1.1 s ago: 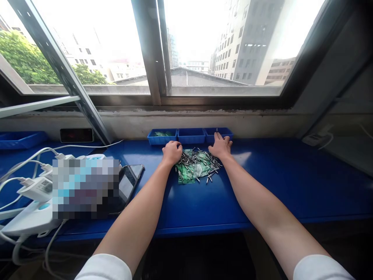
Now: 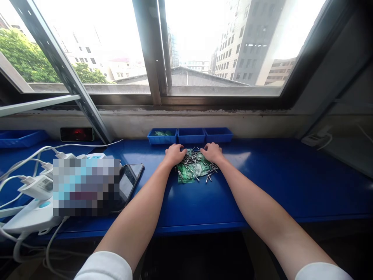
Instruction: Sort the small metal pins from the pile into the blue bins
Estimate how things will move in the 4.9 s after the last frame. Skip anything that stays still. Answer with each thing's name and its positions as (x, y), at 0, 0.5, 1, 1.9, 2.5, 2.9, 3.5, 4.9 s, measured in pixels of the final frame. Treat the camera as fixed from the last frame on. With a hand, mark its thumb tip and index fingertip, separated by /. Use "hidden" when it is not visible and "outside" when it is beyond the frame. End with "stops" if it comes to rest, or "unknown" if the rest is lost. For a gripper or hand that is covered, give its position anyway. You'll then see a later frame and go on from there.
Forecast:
small metal pin: hidden (200, 149) (200, 149) (194, 144) (194, 145) (196, 139) (202, 132) hidden
left hand: (186, 149)/(183, 148) (189, 151)/(185, 150) (189, 151)/(186, 150) (197, 152)/(200, 147) (193, 147)/(194, 150) (187, 144)/(186, 141) (177, 146)/(177, 145) (179, 147)/(179, 147)
right hand: (201, 148)/(205, 151) (202, 149)/(203, 152) (203, 148)/(204, 152) (194, 144)/(197, 141) (196, 147)/(196, 145) (199, 144)/(198, 140) (199, 147)/(203, 134) (201, 149)/(201, 151)

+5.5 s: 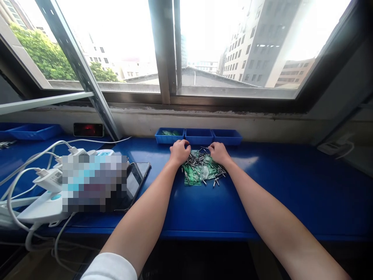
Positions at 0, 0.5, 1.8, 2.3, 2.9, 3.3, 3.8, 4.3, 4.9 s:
small metal pin: (207, 148) (204, 147) (203, 149) (204, 148) (224, 132) hidden hidden hidden hidden
left hand: (189, 146)/(189, 144) (202, 148)/(203, 150) (205, 155)/(205, 149) (200, 151)/(201, 139) (183, 146)/(181, 141) (184, 142)/(184, 144) (199, 154)/(192, 149) (201, 150)/(198, 148) (207, 154)/(206, 150)
right hand: (209, 147)/(209, 151) (206, 144)/(206, 153) (206, 149)/(205, 151) (207, 148)/(205, 148) (222, 147)/(225, 135) (219, 150)/(222, 137) (209, 151)/(209, 154) (208, 152)/(209, 154) (207, 143)/(209, 145)

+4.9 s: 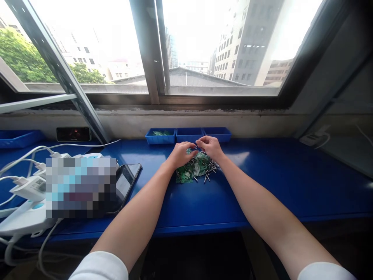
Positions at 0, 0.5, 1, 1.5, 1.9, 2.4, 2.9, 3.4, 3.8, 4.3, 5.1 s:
small metal pin: (196, 145) (195, 145) (193, 147) (195, 136) (199, 134) hidden hidden hidden hidden hidden hidden
small metal pin: hidden hidden hidden hidden hidden hidden (194, 150) (193, 148) (193, 144) (193, 145) (210, 129)
left hand: (197, 152)/(196, 148) (197, 149)/(198, 147) (192, 149)/(194, 150) (183, 140)/(179, 136) (182, 144)/(179, 142) (188, 148)/(185, 144) (194, 154)/(193, 152) (193, 153)/(193, 151) (194, 148)/(195, 146) (190, 147)/(193, 147) (185, 147)/(185, 143)
right hand: (197, 141)/(198, 143) (195, 140)/(199, 145) (194, 147)/(194, 148) (198, 144)/(197, 136) (195, 145)/(198, 134) (195, 142)/(199, 133) (195, 151)/(194, 152) (194, 147)/(193, 149) (195, 144)/(194, 143) (195, 146)/(194, 145) (209, 140)/(212, 131)

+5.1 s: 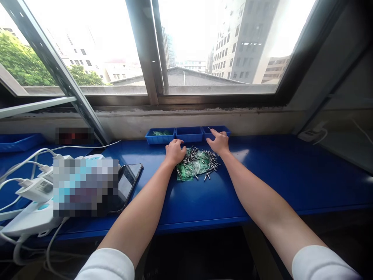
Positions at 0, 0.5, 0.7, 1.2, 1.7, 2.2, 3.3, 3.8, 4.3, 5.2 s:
small metal pin: hidden hidden hidden hidden hidden (193, 149) (192, 144) (191, 145) (202, 130) hidden
left hand: (185, 146)/(184, 143) (186, 148)/(185, 147) (188, 149)/(186, 147) (188, 150)/(187, 149) (189, 150)/(187, 149) (190, 150)/(189, 149) (188, 147)/(192, 149) (187, 146)/(190, 147) (185, 143)/(179, 135) (192, 151)/(186, 145)
right hand: (208, 139)/(211, 130) (207, 143)/(211, 132) (206, 142)/(211, 132) (192, 151)/(194, 150) (194, 151)/(194, 151) (193, 150)/(195, 151) (193, 142)/(197, 150) (193, 146)/(192, 144) (203, 143)/(203, 132) (194, 149)/(197, 150)

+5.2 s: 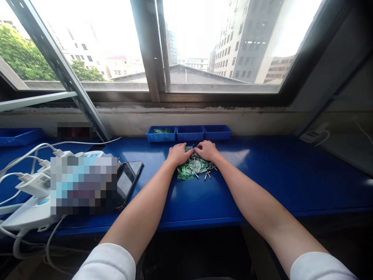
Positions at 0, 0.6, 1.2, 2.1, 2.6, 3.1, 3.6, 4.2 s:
small metal pin: hidden hidden (194, 147) (192, 141) (193, 140) (204, 126) (212, 128) hidden
left hand: (193, 149)/(187, 143) (192, 149)/(188, 146) (193, 149)/(188, 146) (191, 143)/(192, 143) (188, 142)/(191, 142) (186, 143)/(185, 138) (188, 147)/(187, 146) (191, 150)/(192, 150)
right hand: (195, 148)/(197, 149) (195, 148)/(196, 149) (195, 147)/(196, 149) (193, 140)/(195, 143) (196, 140)/(195, 141) (200, 139)/(204, 129) (203, 141)/(210, 131) (192, 149)/(194, 146)

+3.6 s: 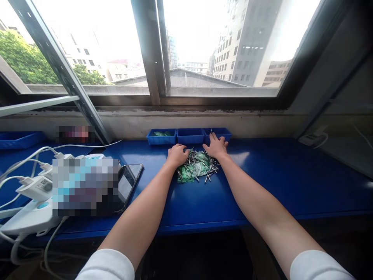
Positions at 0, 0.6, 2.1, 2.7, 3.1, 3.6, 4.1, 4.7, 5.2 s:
small metal pin: hidden hidden (194, 148) (193, 149) (194, 148) (193, 149) (201, 143) (211, 134) hidden
left hand: (189, 150)/(187, 149) (191, 153)/(193, 152) (195, 150)/(197, 150) (194, 150)/(196, 150) (193, 149)/(195, 151) (192, 149)/(194, 150) (187, 146)/(186, 139) (191, 149)/(185, 144) (192, 154)/(186, 148)
right hand: (203, 144)/(210, 134) (193, 152)/(194, 149) (193, 143)/(200, 153) (194, 144)/(202, 154) (194, 144)/(199, 153) (194, 149)/(194, 149) (203, 144)/(201, 146) (210, 142)/(211, 133) (199, 147)/(199, 149)

